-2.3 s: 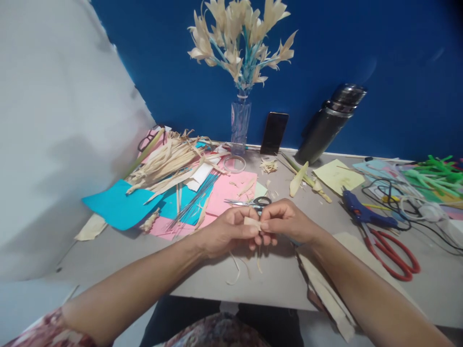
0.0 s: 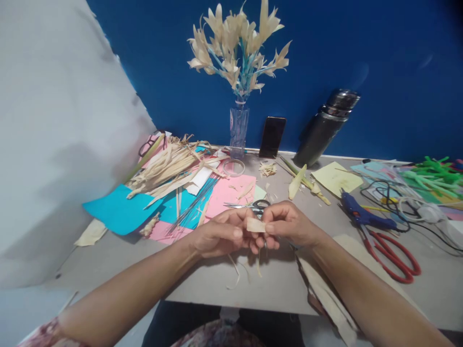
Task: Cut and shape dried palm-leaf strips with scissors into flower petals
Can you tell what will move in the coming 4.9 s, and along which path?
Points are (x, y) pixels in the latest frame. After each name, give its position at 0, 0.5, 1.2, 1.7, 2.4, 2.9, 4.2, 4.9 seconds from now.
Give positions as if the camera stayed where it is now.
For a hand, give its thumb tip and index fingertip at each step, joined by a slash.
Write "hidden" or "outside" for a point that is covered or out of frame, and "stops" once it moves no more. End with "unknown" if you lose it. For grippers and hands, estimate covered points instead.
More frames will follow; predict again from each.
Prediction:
small pale palm-leaf piece: (256, 226) (252, 231) (251, 222) (256, 225) (246, 203) (243, 197) (233, 190) (233, 191)
left hand: (247, 234)/(251, 233) (243, 215)/(249, 223) (259, 227)/(251, 229) (255, 224)/(250, 230) (256, 214)/(254, 219) (249, 204)/(241, 209) (241, 196)/(229, 206) (243, 199)/(233, 208)
right hand: (261, 231)/(267, 238) (259, 234)/(266, 242) (256, 232)/(256, 238) (256, 231)/(252, 238) (255, 216)/(251, 203) (263, 205)/(260, 207) (246, 222)/(253, 229) (243, 226)/(252, 231)

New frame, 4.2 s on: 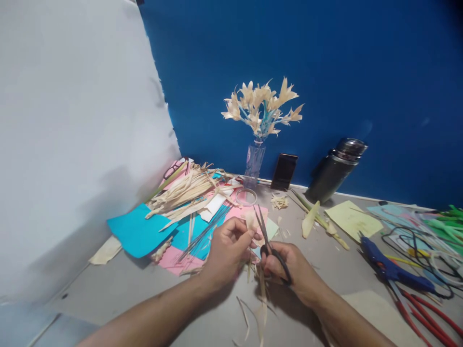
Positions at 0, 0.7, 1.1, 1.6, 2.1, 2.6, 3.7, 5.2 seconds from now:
small pale palm-leaf piece: (251, 223) (251, 224) (252, 223) (250, 224) (259, 233) (266, 246) (249, 232) (264, 243)
small black-handled scissors: (267, 246) (264, 247) (264, 247) (265, 248) (287, 234) (291, 234) (266, 258) (290, 235)
left hand: (260, 230)/(247, 239) (261, 233)/(250, 241) (259, 234)/(247, 239) (257, 234)/(247, 238) (257, 245)/(248, 245) (263, 246)/(254, 246) (243, 231)/(238, 229) (264, 243)/(256, 243)
right hand: (264, 260)/(269, 268) (262, 264)/(267, 270) (262, 266)/(267, 271) (261, 268)/(269, 276) (279, 240)/(271, 248) (273, 249)/(277, 244) (263, 279)/(270, 290) (271, 249)/(276, 243)

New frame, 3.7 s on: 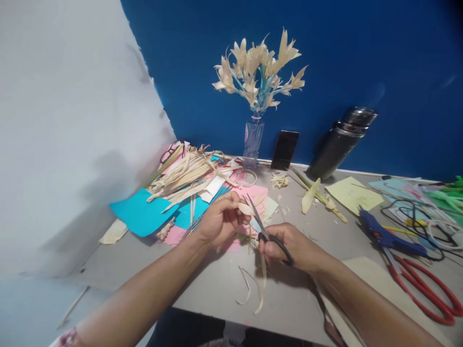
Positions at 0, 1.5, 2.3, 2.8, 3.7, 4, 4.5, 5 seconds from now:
small pale palm-leaf piece: (246, 209) (262, 219) (252, 208) (251, 209) (249, 210) (249, 210) (255, 209) (248, 205)
small black-handled scissors: (263, 232) (287, 210) (262, 223) (260, 225) (259, 226) (260, 226) (276, 215) (280, 212)
left hand: (240, 208)/(235, 207) (261, 218)/(254, 219) (257, 209)/(246, 212) (258, 211)/(246, 212) (257, 211)/(245, 214) (257, 212)/(245, 214) (261, 214)/(252, 219) (255, 210)/(245, 213)
right hand: (260, 250)/(268, 259) (268, 224)/(274, 219) (254, 231)/(264, 245) (251, 236)/(265, 248) (250, 240)/(265, 252) (251, 240)/(266, 254) (260, 230)/(264, 230) (262, 228)/(269, 226)

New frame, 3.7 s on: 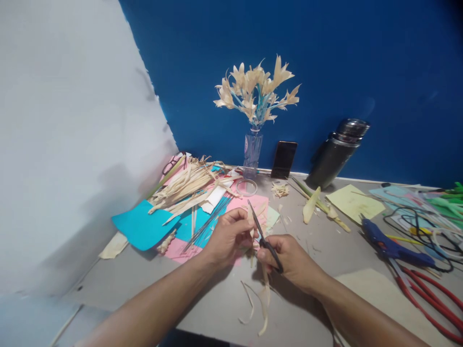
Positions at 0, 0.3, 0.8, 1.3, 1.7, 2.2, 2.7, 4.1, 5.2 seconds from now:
small pale palm-leaf piece: (251, 222) (251, 222) (257, 220) (249, 216) (248, 212) (250, 213) (245, 214) (269, 246) (253, 220)
small black-handled scissors: (262, 238) (262, 238) (278, 226) (282, 222) (264, 240) (264, 236) (263, 239) (288, 223) (261, 239)
left hand: (259, 223)/(247, 226) (259, 223)/(247, 226) (264, 226)/(255, 230) (257, 221)/(247, 224) (249, 211)/(241, 218) (252, 215)/(246, 218) (251, 221)/(245, 223) (270, 244)/(263, 247) (258, 222)/(251, 228)
right hand: (253, 253)/(269, 265) (254, 253)/(269, 267) (262, 242)/(267, 241) (265, 240)/(271, 238) (254, 252)/(267, 256) (253, 247)/(270, 262) (256, 254)/(269, 268) (272, 239)/(276, 235) (255, 250)/(265, 266)

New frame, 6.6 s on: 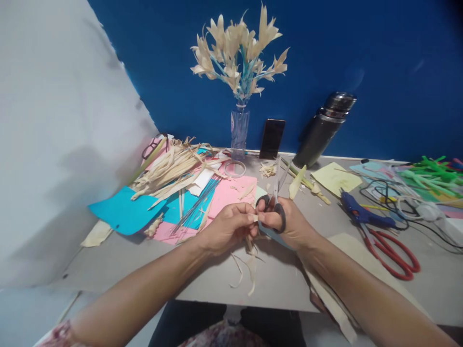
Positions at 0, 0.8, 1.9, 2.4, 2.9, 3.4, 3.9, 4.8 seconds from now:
small pale palm-leaf piece: (255, 218) (254, 219) (233, 194) (233, 195) (233, 195) (250, 213) (252, 213) (249, 217)
small black-handled scissors: (273, 200) (272, 200) (250, 218) (250, 219) (251, 219) (269, 201) (269, 200) (253, 219)
left hand: (260, 219)/(254, 222) (261, 221)/(253, 222) (240, 198)/(231, 203) (240, 200)/(231, 205) (241, 200)/(231, 205) (253, 211)/(245, 218) (256, 217)/(250, 218) (254, 228)/(250, 229)
right hand: (256, 219)/(260, 212) (256, 221)/(259, 212) (246, 231)/(262, 245) (247, 232)/(261, 248) (245, 235)/(261, 246) (251, 222)/(257, 212) (251, 221)/(257, 211) (248, 239)/(259, 236)

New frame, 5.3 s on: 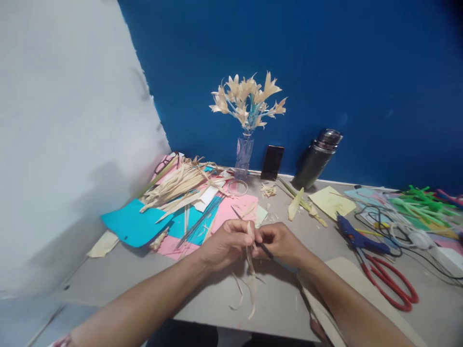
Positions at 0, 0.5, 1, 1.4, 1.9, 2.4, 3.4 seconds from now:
small pale palm-leaf piece: (250, 231) (244, 222) (252, 225) (257, 227) (263, 237) (262, 237) (264, 233)
small black-handled scissors: (257, 242) (252, 237) (258, 235) (259, 226) stops
left hand: (257, 241)/(254, 243) (250, 232)/(246, 234) (255, 223)/(248, 227) (262, 234)/(255, 236) (262, 240)/(257, 243) (263, 240)/(257, 243) (261, 236)/(256, 239)
right hand: (252, 255)/(263, 250) (255, 252)/(257, 253) (264, 235)/(263, 233) (258, 232)/(261, 229) (269, 236)/(267, 235) (265, 239)/(265, 234) (276, 223)/(271, 223)

